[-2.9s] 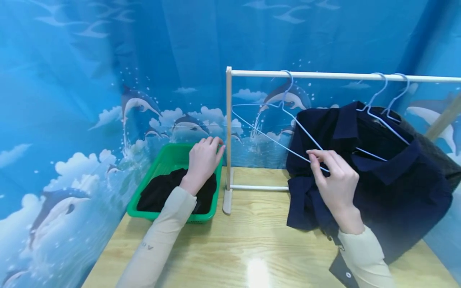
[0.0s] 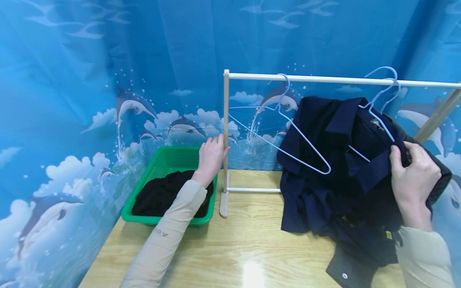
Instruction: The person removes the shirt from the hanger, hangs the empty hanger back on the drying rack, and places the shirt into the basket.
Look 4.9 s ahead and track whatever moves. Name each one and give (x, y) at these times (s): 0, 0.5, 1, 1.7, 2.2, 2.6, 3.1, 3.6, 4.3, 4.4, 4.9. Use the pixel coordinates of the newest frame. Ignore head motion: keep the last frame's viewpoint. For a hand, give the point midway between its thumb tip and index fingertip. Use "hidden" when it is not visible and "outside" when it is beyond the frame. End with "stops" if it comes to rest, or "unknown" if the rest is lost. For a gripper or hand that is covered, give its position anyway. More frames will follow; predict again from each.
navy blue polo shirt: (342, 172) (333, 189) (329, 201) (332, 210) (328, 212) (323, 210) (315, 208) (300, 203) (297, 199) (296, 199) (278, 198)
light blue wire hanger: (364, 134) (345, 163) (334, 189) (340, 200) (329, 200) (318, 197) (298, 189) (288, 185) (287, 175) (287, 175) (278, 172)
left hand: (227, 144) (227, 144) (227, 144) (226, 144) (227, 144) (227, 144) (227, 144) (227, 144) (237, 153) (236, 152) (221, 154)
right hand: (400, 144) (378, 174) (369, 199) (378, 216) (368, 215) (358, 215) (338, 205) (326, 196) (329, 186) (331, 185) (321, 176)

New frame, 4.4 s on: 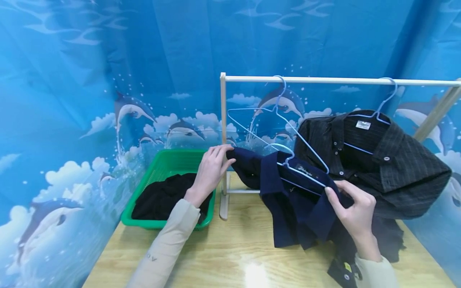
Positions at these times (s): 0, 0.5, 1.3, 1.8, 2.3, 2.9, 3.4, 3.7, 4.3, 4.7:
navy blue polo shirt: (294, 200) (276, 200) (259, 208) (260, 210) (261, 212) (261, 213) (263, 214) (267, 217) stops
light blue wire hanger: (285, 176) (276, 174) (239, 168) (239, 170) (241, 173) (241, 177) (242, 179) (242, 185) (241, 188) (234, 186)
left hand: (234, 154) (219, 156) (183, 164) (185, 170) (189, 171) (198, 175) (203, 177) (213, 179) (216, 180) (211, 180)
right hand: (329, 186) (319, 176) (305, 174) (303, 175) (303, 177) (303, 177) (302, 179) (301, 179) (303, 179) (319, 173)

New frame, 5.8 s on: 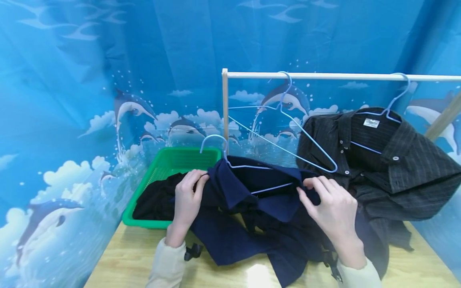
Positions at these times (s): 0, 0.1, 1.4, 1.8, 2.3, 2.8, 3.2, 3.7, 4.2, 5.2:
navy blue polo shirt: (267, 216) (268, 216) (272, 218) (271, 218) (267, 222) (267, 222) (265, 226) (265, 226) (264, 226) (265, 219)
light blue wire hanger: (234, 182) (235, 183) (245, 185) (245, 185) (243, 182) (246, 189) (250, 195) (252, 198) (258, 198) (328, 171)
left hand: (208, 176) (210, 176) (218, 182) (216, 181) (212, 178) (218, 182) (226, 187) (227, 187) (228, 187) (202, 175)
right hand: (304, 185) (312, 180) (331, 172) (323, 174) (308, 178) (311, 174) (289, 187) (288, 192) (297, 189) (380, 177)

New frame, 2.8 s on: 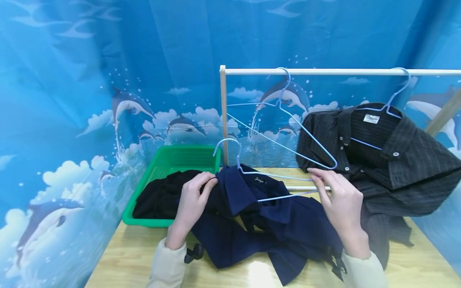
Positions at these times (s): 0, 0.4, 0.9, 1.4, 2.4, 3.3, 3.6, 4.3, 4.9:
light blue wire hanger: (245, 187) (249, 193) (251, 196) (258, 196) (327, 169) (291, 138) (280, 119) (258, 125) (256, 127)
left hand: (218, 180) (225, 186) (226, 186) (227, 185) (201, 173) (212, 176) (217, 178) stops
right hand: (311, 172) (288, 185) (287, 190) (296, 187) (379, 174) (325, 142) (309, 120) (285, 132) (238, 177)

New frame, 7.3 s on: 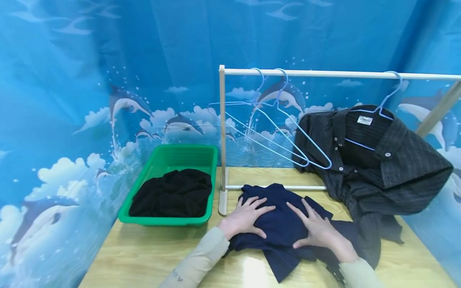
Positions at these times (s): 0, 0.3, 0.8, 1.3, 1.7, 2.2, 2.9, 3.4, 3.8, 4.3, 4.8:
navy blue polo shirt: (279, 224) (274, 223) (265, 227) (265, 227) (266, 229) (266, 229) (248, 198) (194, 166) (169, 137) (175, 171) (172, 170)
left hand: (270, 221) (263, 224) (254, 223) (256, 220) (256, 221) (256, 217) (235, 187) (188, 150) (164, 118) (172, 164) (157, 165)
right hand: (289, 224) (280, 224) (270, 227) (270, 222) (272, 221) (272, 218) (256, 187) (211, 155) (191, 127) (188, 164) (192, 174)

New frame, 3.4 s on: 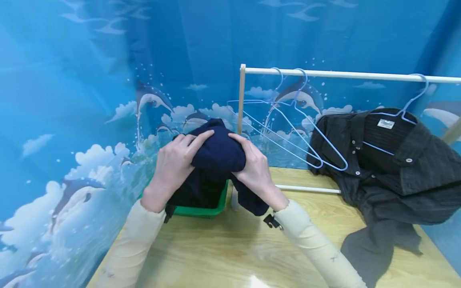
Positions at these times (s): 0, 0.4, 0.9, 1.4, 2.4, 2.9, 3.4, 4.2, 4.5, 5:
navy blue polo shirt: (216, 156) (194, 129) (194, 163) (192, 161) (194, 160) (190, 160) stops
left hand: (208, 144) (187, 113) (189, 158) (176, 158) (184, 161) (210, 169) (233, 179) (242, 149) (237, 136) (239, 135)
right hand: (228, 150) (211, 122) (205, 159) (208, 168) (204, 172) (232, 177) (266, 183) (321, 172) (353, 151) (409, 125)

